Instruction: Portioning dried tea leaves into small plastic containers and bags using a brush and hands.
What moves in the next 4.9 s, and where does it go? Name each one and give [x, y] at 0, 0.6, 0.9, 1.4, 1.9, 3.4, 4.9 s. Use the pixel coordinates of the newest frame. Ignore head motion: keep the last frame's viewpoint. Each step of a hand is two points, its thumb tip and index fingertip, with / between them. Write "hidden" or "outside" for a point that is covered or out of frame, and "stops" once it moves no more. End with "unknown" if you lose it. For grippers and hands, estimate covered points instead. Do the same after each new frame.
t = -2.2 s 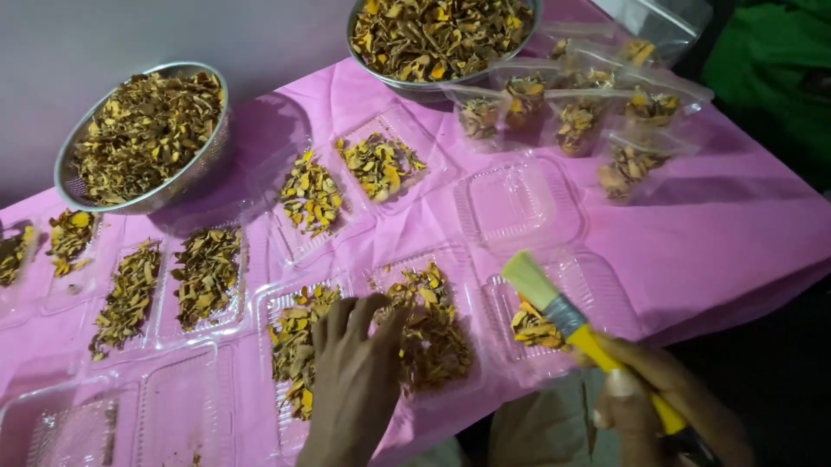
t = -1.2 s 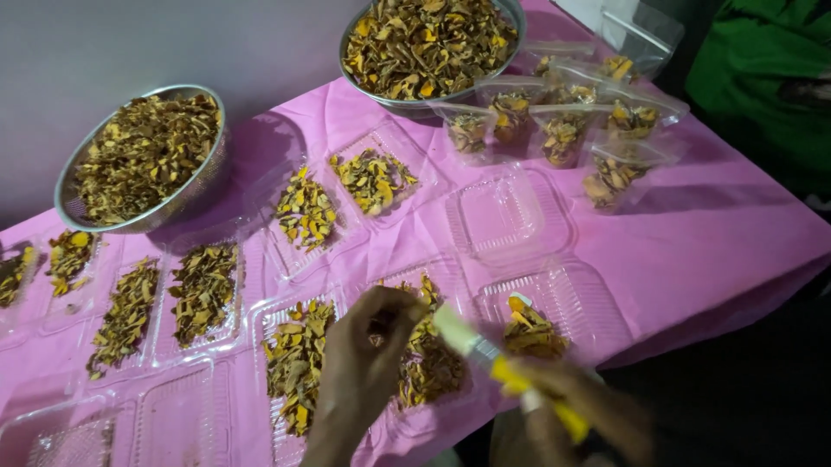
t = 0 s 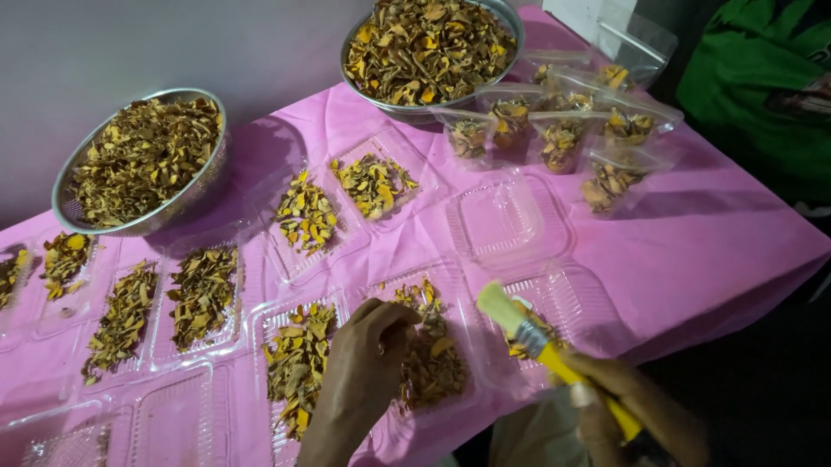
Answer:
yellow-handled paintbrush: [558, 365] [546, 368] [546, 366] [491, 384] [650, 344] [461, 390] [568, 363]
left hand: [402, 331]/[417, 322] [435, 363]/[435, 323] [432, 335]/[429, 339] [416, 325]/[416, 322] [518, 341]/[521, 322] [392, 333]/[402, 319] [417, 365]/[422, 322]
right hand: [589, 391]/[565, 358] [569, 387]/[550, 358] [569, 384]/[550, 356] [509, 400]/[491, 378] [683, 374]/[661, 331] [478, 402]/[459, 381] [595, 383]/[576, 353]

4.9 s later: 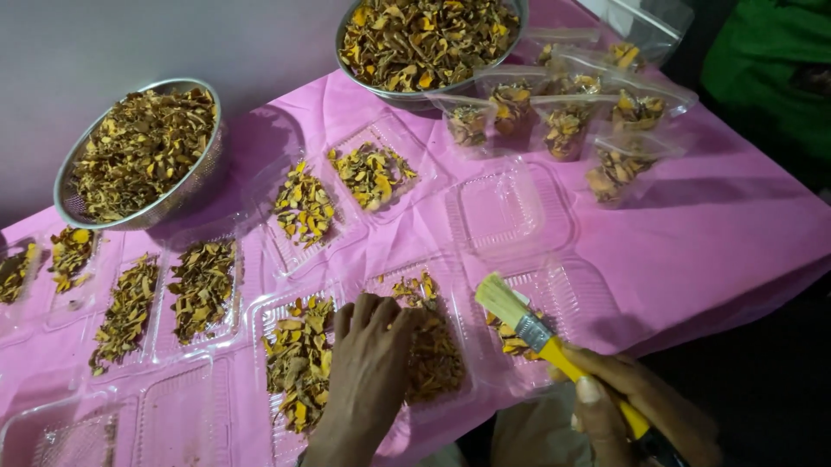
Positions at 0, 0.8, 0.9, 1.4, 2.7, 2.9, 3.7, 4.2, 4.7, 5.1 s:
yellow-handled paintbrush: [561, 362] [601, 341] [607, 345] [590, 354] [634, 349] [640, 346] [579, 353] [559, 363] [506, 379] [507, 373]
left hand: [414, 357]/[419, 315] [454, 311]/[467, 293] [486, 317]/[498, 285] [419, 328]/[417, 302] [508, 316]/[516, 309] [410, 323]/[415, 311] [396, 332]/[403, 333] [394, 344]/[400, 334] [403, 374]/[404, 330] [412, 360]/[404, 341]
right hand: [588, 383]/[570, 351] [634, 364]/[615, 327] [642, 373]/[622, 332] [625, 380]/[607, 339] [672, 370]/[652, 334] [680, 371]/[655, 339] [612, 374]/[592, 339] [590, 388]/[572, 352] [524, 401]/[509, 366] [522, 391]/[508, 364]

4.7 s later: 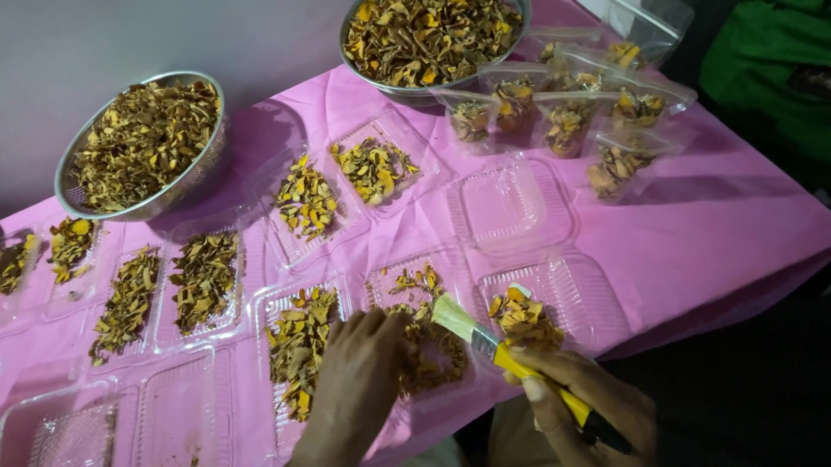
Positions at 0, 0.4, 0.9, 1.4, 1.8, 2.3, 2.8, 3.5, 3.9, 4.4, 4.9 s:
yellow-handled paintbrush: [514, 365] [515, 359] [482, 372] [642, 336] [639, 335] [589, 345] [487, 371] [638, 339] [608, 334] [586, 345] [487, 367]
left hand: [407, 365]/[408, 322] [416, 352]/[408, 333] [401, 322]/[404, 321] [508, 306]/[508, 314] [400, 319]/[405, 296] [433, 343]/[422, 316] [406, 325]/[410, 308] [496, 309]/[500, 317] [405, 385]/[403, 322] [416, 354]/[417, 344] [406, 332]/[409, 321]
right hand: [531, 385]/[517, 353] [530, 376]/[516, 350] [491, 384]/[488, 369] [675, 361]/[658, 327] [673, 355]/[659, 323] [622, 368]/[605, 336] [493, 402]/[484, 362] [680, 357]/[653, 325] [642, 350]/[621, 319] [618, 368]/[601, 333] [506, 402]/[491, 364]

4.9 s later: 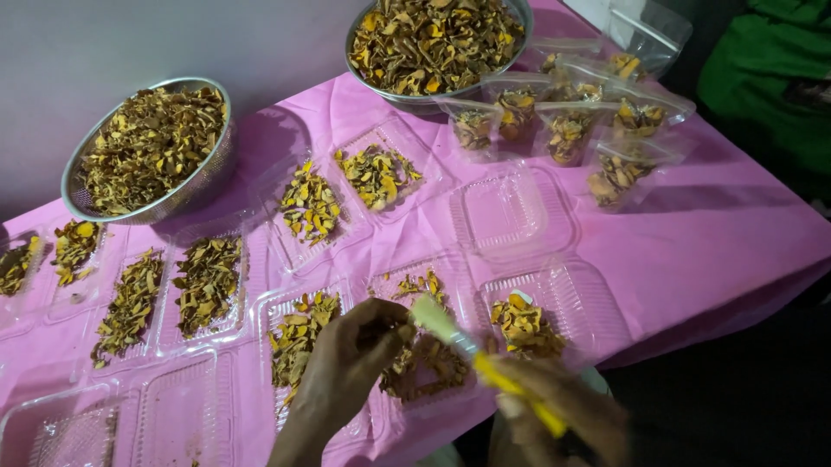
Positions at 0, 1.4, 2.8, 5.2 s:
yellow-handled paintbrush: [491, 370] [613, 343] [567, 354] [433, 320]
left hand: [410, 335]/[413, 324] [419, 346]/[421, 305] [426, 297]/[418, 264] unknown
right hand: [510, 404]/[495, 366] [648, 364]/[618, 334] [594, 387]/[579, 348] [578, 280]/[578, 236]

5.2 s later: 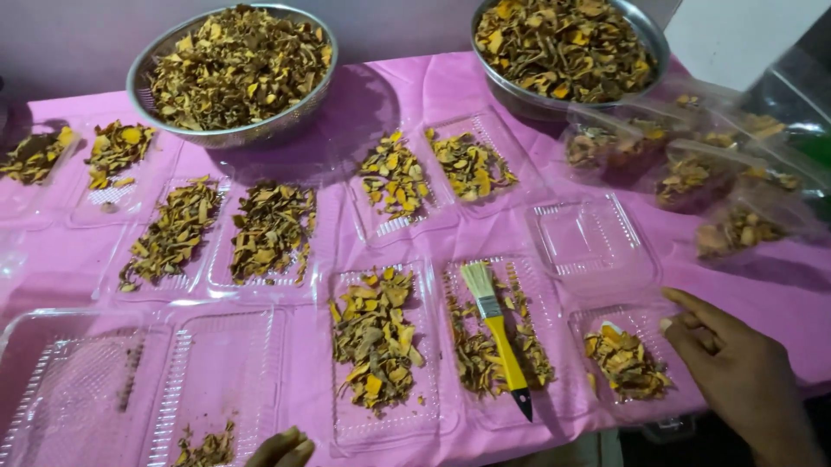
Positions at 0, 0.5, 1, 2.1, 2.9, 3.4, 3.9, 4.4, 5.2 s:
yellow-handled paintbrush: [499, 335] [499, 335] [480, 331] [648, 362] [586, 397] [579, 396] [741, 402] [662, 397] [575, 398]
right hand: [669, 334]/[675, 290] [672, 335]/[688, 288] [487, 377]/[487, 328] [717, 401]/[698, 379] [665, 431]/[635, 396] [645, 411]/[634, 405] outside/[820, 421] [765, 450]/[718, 412] [668, 435]/[637, 394]

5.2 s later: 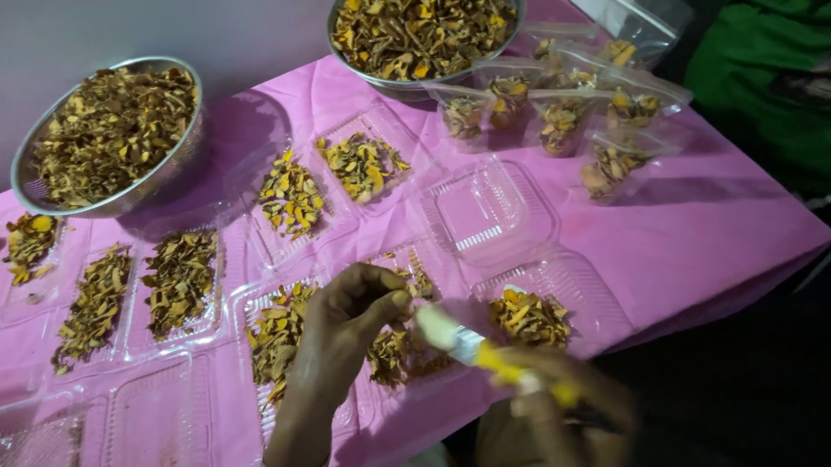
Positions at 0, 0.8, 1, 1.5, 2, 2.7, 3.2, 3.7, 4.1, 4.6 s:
yellow-handled paintbrush: [496, 362] [599, 336] [579, 341] [546, 352] [505, 350] [647, 327] [630, 329] [528, 353] [481, 360] [584, 333]
left hand: [409, 298]/[408, 293] [423, 317]/[408, 278] [415, 308]/[416, 289] [408, 317]/[405, 282] [400, 307]/[398, 292] [508, 290]/[509, 305] [424, 321]/[423, 269] [417, 301]/[414, 292] [397, 296]/[398, 301] [451, 297]/[455, 294]
right hand: [544, 383]/[522, 349] [655, 372]/[626, 335] [628, 371]/[598, 340] [589, 380]/[567, 347] [530, 372]/[513, 344] [696, 366]/[665, 329] [686, 372]/[649, 328] [560, 377]/[540, 349] [513, 384]/[491, 351] [627, 363]/[605, 331]

